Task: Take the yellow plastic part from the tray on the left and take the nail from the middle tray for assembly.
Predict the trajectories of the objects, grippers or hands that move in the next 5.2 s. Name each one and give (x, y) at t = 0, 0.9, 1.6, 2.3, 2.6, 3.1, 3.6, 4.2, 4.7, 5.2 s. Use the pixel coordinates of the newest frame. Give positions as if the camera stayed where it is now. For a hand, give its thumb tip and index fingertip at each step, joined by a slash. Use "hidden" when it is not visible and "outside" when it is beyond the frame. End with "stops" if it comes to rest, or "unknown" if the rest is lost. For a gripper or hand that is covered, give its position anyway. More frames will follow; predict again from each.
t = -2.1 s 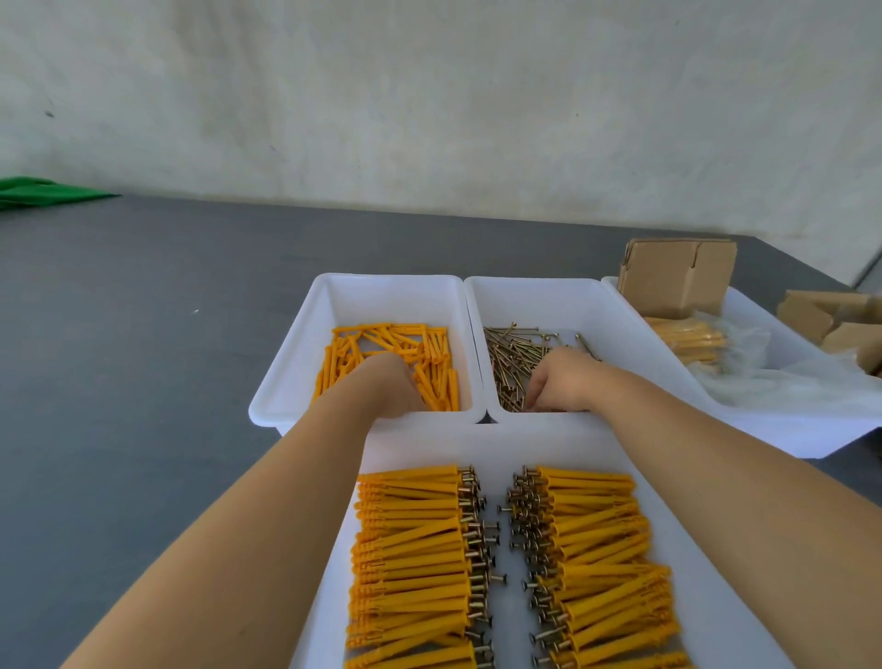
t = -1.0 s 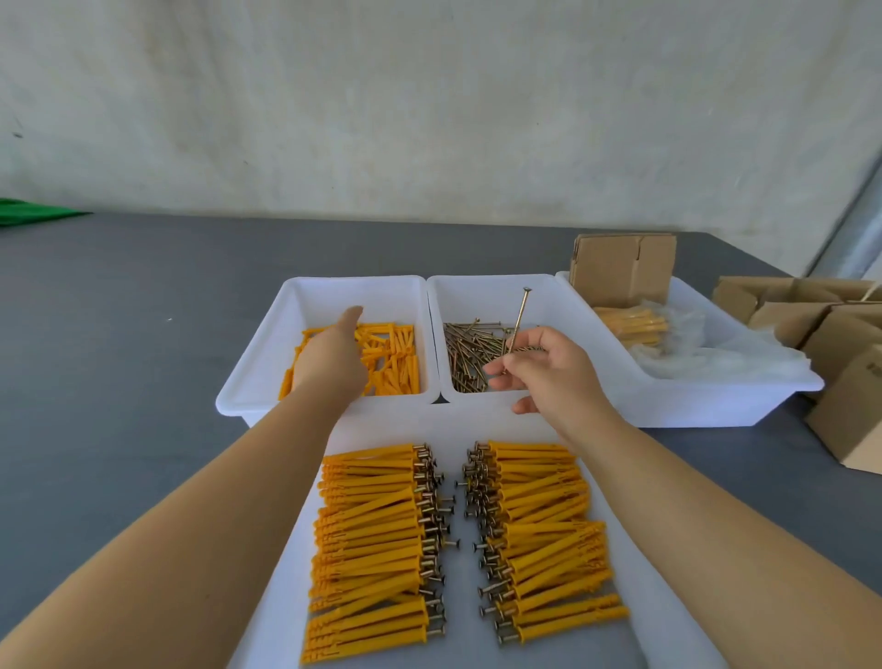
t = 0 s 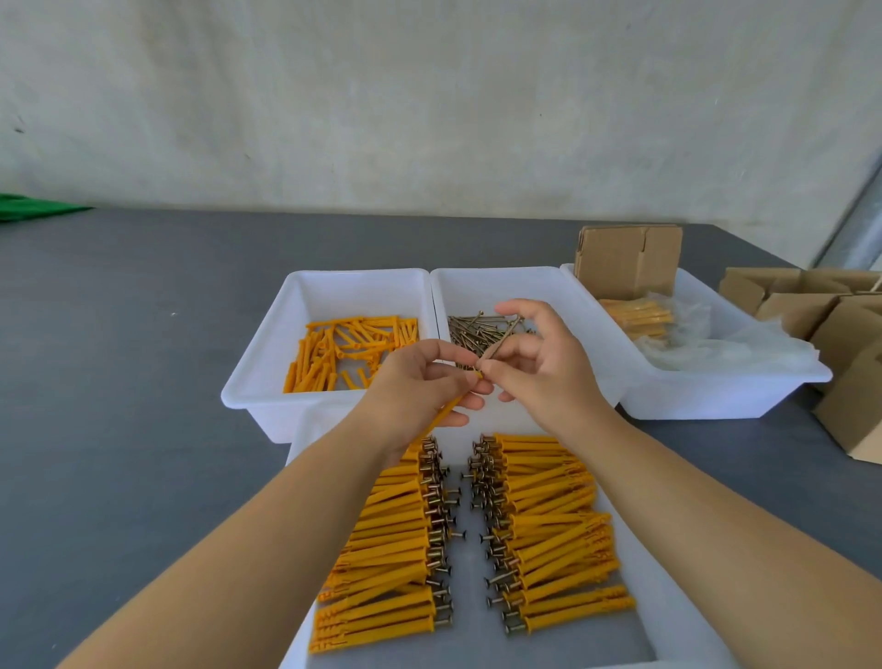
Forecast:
yellow plastic wall plug: (444, 411) (558, 459) (557, 479) (550, 478) stops
yellow plastic wall plug: hidden hidden hidden hidden hidden hidden hidden hidden (500, 400) (441, 421)
long metal nail: hidden hidden hidden hidden hidden hidden (511, 359) (482, 368) (515, 398) (454, 417)
left hand: (472, 375)/(475, 364) (527, 433)/(530, 431) (550, 462)/(521, 459) (367, 385)/(351, 384) (355, 367)/(364, 365) (374, 338)/(372, 329) (368, 297)/(362, 324) (458, 367)/(467, 380) (500, 400)/(513, 409) (439, 404)/(464, 403)
right hand: (481, 361)/(491, 312) (576, 304)/(560, 293) (558, 314)/(546, 305) (530, 343)/(516, 335) (498, 384)/(500, 370) (479, 383)/(486, 378) (501, 342)/(495, 291) (507, 366)/(480, 357) (472, 334)/(452, 327) (545, 305)/(527, 295)

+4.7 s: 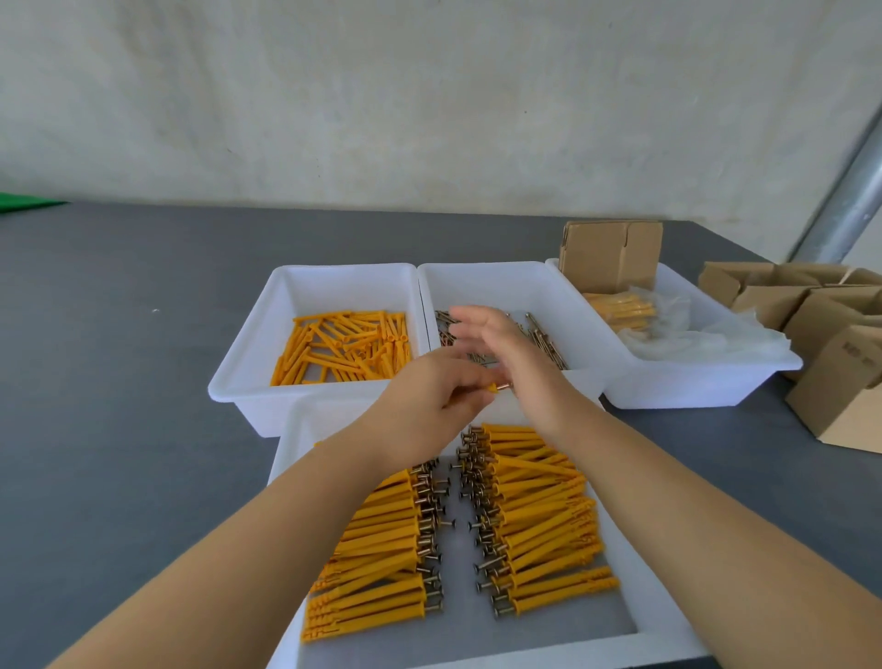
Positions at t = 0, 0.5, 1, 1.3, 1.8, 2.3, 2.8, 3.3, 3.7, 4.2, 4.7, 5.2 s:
yellow plastic wall plug: (488, 390) (429, 412) (368, 434) (368, 434) (368, 434) (368, 434) (368, 434) hidden hidden hidden hidden hidden
long metal nail: (502, 388) (443, 407) hidden hidden hidden hidden hidden hidden hidden hidden hidden hidden
yellow plastic wall plug: hidden hidden hidden hidden hidden hidden hidden (426, 409) (431, 420) (468, 379) (535, 431) (527, 430)
long metal nail: hidden hidden hidden hidden hidden hidden (486, 311) (495, 316) (483, 329) (430, 345) hidden hidden
left hand: (487, 390)/(500, 398) (428, 395)/(452, 394) (377, 343)/(403, 341) (366, 376)/(346, 382) (358, 361)/(364, 350) (354, 315)/(367, 306) (354, 318)/(369, 315) (456, 361)/(453, 351) (457, 373)/(452, 363) (435, 353)/(441, 343) (502, 417)/(509, 417) (461, 323)/(469, 328)
right hand: (459, 325)/(440, 319) (531, 297)/(513, 287) (525, 311)/(503, 305) (521, 330)/(507, 319) (483, 363)/(472, 360) (465, 370)/(472, 372) (482, 323)/(483, 341) (493, 308)/(509, 272) (474, 330)/(487, 291) (562, 290)/(541, 283) (575, 296)/(557, 287) (567, 303)/(548, 294)

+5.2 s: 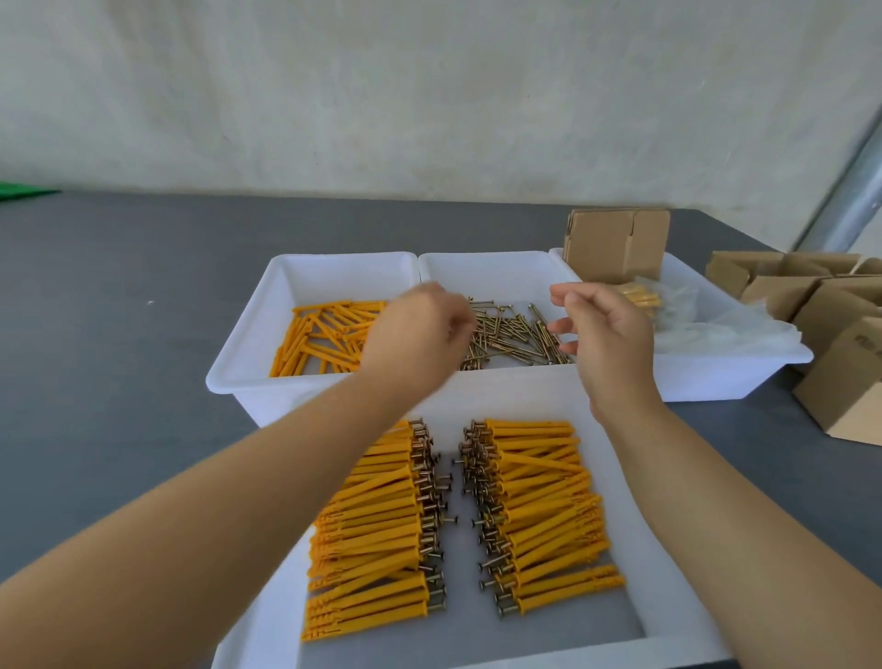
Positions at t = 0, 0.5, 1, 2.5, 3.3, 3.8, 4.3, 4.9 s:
yellow plastic wall plug: hidden hidden hidden (475, 446) (484, 429) (574, 554) hidden hidden
long metal nail: hidden hidden hidden (514, 342) (485, 360) hidden hidden hidden
left hand: (465, 316)/(472, 320) (380, 371)/(374, 369) (357, 355)/(359, 352) (511, 395)/(500, 362) (492, 370)/(493, 343) (552, 535)/(532, 526) (561, 589)/(540, 572) (371, 346)/(374, 356)
right hand: (575, 295)/(554, 286) (531, 328)/(510, 320) (491, 356)/(477, 354) (525, 307)/(534, 292) (541, 292)/(515, 315) (564, 294)/(543, 312) (552, 309)/(532, 323) (517, 334)/(506, 334)

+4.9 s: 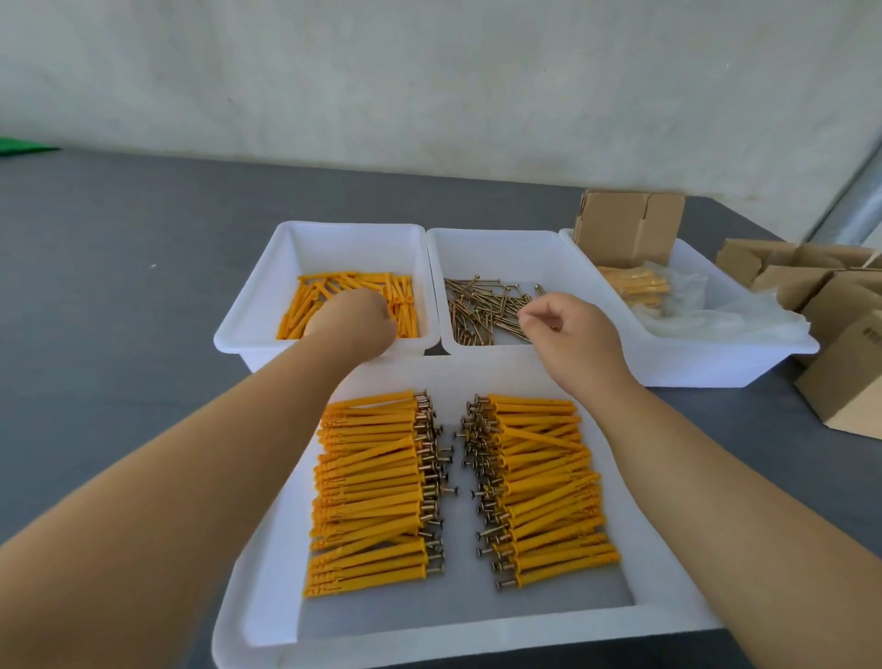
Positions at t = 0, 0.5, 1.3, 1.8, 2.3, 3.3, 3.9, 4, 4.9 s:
yellow plastic wall plug: hidden hidden hidden (389, 340) (401, 357) (427, 391) (418, 399) (417, 397) (367, 437)
left hand: (377, 317)/(379, 328) (390, 325)/(378, 317) (373, 287)/(381, 302) (416, 254)/(414, 249) (397, 289)/(411, 285) (477, 360)/(461, 342) (464, 355)/(458, 328) (465, 356)/(458, 327) (408, 258)/(435, 295)
right hand: (524, 312)/(514, 310) (508, 335)/(516, 338) (498, 324)/(500, 326) (502, 355)/(506, 349) (496, 305)/(486, 286) (474, 322)/(444, 291) (451, 367)/(439, 340) (450, 366)/(438, 344) (383, 429)/(394, 419)

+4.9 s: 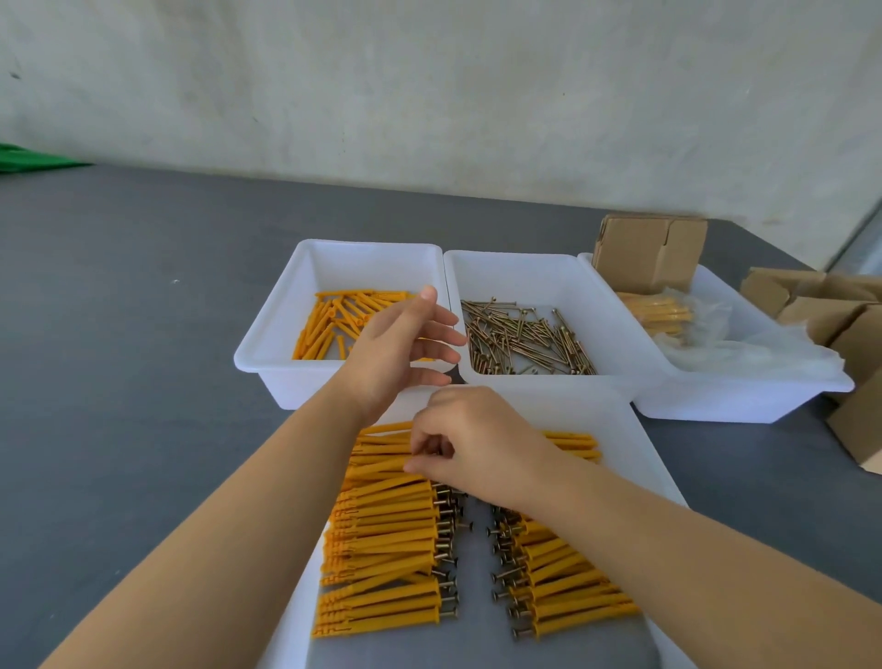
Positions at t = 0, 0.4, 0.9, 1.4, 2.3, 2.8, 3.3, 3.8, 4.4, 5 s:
yellow plastic wall plug: hidden hidden hidden (401, 282) (465, 376) (483, 393) (436, 408) (393, 422) (382, 427) hidden
long metal nail: hidden hidden hidden (521, 311) (483, 373) (508, 395) (469, 409) (436, 420) hidden hidden
left hand: (429, 287)/(454, 323) (415, 317)/(423, 319) (405, 360)/(402, 357) (389, 285)/(411, 269) (460, 380)/(468, 366) (486, 396)/(484, 358) (471, 376)/(451, 331) (393, 325)/(391, 311) (399, 352)/(388, 355) (399, 361)/(378, 343)
right hand: (398, 461)/(409, 450) (503, 329)/(500, 338) (507, 387)/(496, 380) (525, 307)/(511, 281) (495, 366)/(475, 359) (490, 346)/(467, 324) (458, 354)/(448, 365) (421, 422)/(416, 411) (526, 335)/(518, 342) (496, 377)/(515, 375)

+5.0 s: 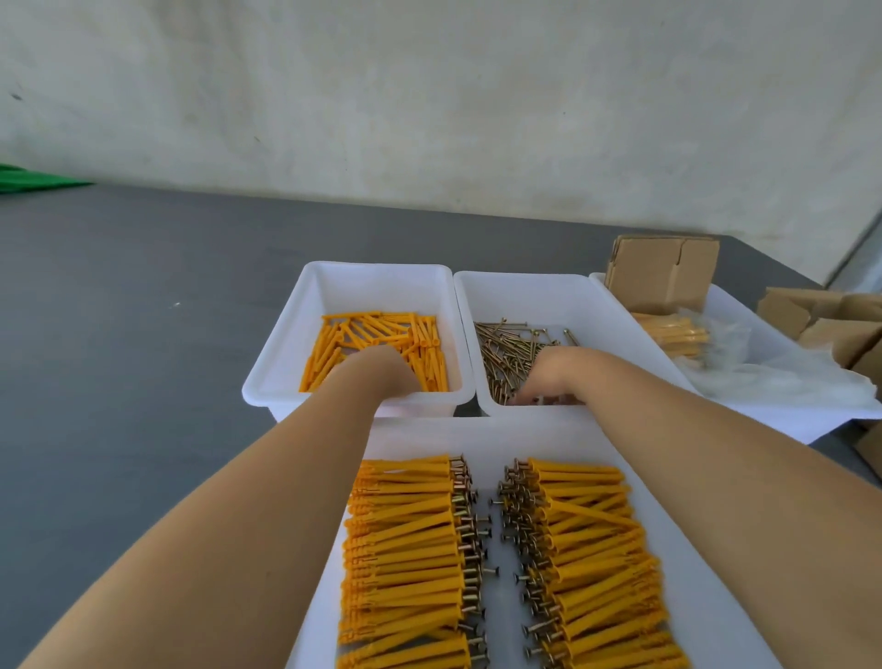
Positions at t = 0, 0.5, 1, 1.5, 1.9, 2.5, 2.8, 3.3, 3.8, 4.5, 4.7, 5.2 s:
yellow plastic wall plug: hidden hidden hidden (396, 261) (458, 388) (504, 385) (483, 418) (473, 456) (477, 431) (415, 460) (400, 458) (401, 459)
long metal nail: hidden hidden (541, 333) (548, 364) (517, 402) (509, 429) (514, 414) (550, 369) (514, 405) (469, 451) (454, 452) (456, 454)
left hand: (411, 389)/(389, 370) (399, 383)/(390, 379) (376, 358)/(368, 284) (400, 273)/(412, 245) (478, 379)/(482, 347) (486, 400)/(507, 392) (510, 391)/(508, 392) (520, 428)/(533, 409) (518, 399)/(514, 377) (407, 324)/(430, 344) (434, 320)/(442, 334) (420, 382)/(406, 376)
right hand: (514, 406)/(533, 403) (514, 408)/(528, 405) (547, 331)/(544, 322) (556, 368)/(565, 325) (523, 402)/(523, 351) (511, 421)/(511, 370) (510, 414)/(517, 366) (555, 369)/(583, 328) (524, 409)/(510, 390) (459, 463)/(453, 455) (445, 465)/(433, 443) (545, 378)/(535, 371)

